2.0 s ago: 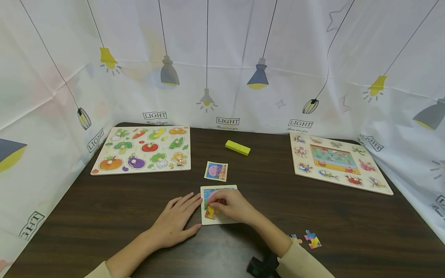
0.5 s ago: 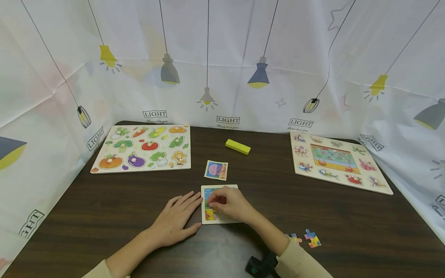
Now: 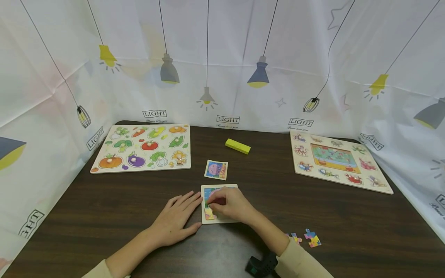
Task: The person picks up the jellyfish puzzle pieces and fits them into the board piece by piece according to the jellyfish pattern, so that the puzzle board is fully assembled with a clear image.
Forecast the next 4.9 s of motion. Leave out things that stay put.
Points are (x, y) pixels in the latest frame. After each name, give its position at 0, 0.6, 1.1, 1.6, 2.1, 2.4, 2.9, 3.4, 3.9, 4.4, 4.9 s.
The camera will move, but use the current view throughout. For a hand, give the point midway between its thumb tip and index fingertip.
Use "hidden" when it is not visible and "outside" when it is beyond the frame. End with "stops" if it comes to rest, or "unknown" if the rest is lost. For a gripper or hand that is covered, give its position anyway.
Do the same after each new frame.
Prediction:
right hand: (217, 203) (219, 202) (221, 203) (218, 207) (221, 210) (229, 212) (246, 213) (268, 218) (285, 233) (290, 239) (291, 238)

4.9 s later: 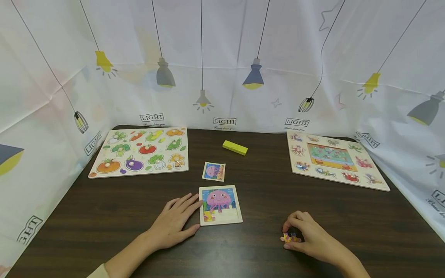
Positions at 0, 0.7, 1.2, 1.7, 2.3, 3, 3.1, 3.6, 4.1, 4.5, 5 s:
pink and yellow edge jigsaw piece: (290, 239) (290, 239) (288, 238) (286, 235) (276, 223) (253, 211) (250, 213) (229, 212) (218, 213) stops
right hand: (289, 237) (288, 236) (287, 236) (285, 234) (275, 220) (255, 208) (252, 208) (236, 208) (228, 209) stops

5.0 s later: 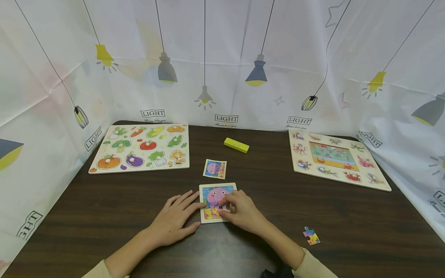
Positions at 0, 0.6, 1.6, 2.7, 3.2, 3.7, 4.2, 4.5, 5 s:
right hand: (228, 209) (227, 210) (229, 211) (259, 213) (282, 213) (300, 224) (309, 231) stops

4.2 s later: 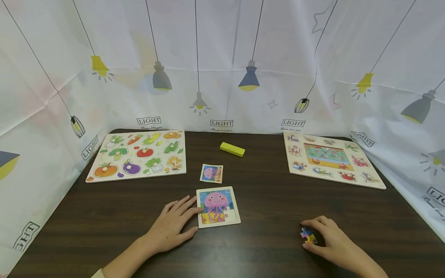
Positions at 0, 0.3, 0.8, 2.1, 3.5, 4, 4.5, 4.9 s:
blue, pink and yellow corner jigsaw piece: (308, 236) (307, 238) (305, 239) (279, 217) (233, 213) (230, 214) stops
right hand: (306, 231) (307, 234) (304, 234) (288, 211) (245, 205) (240, 206) stops

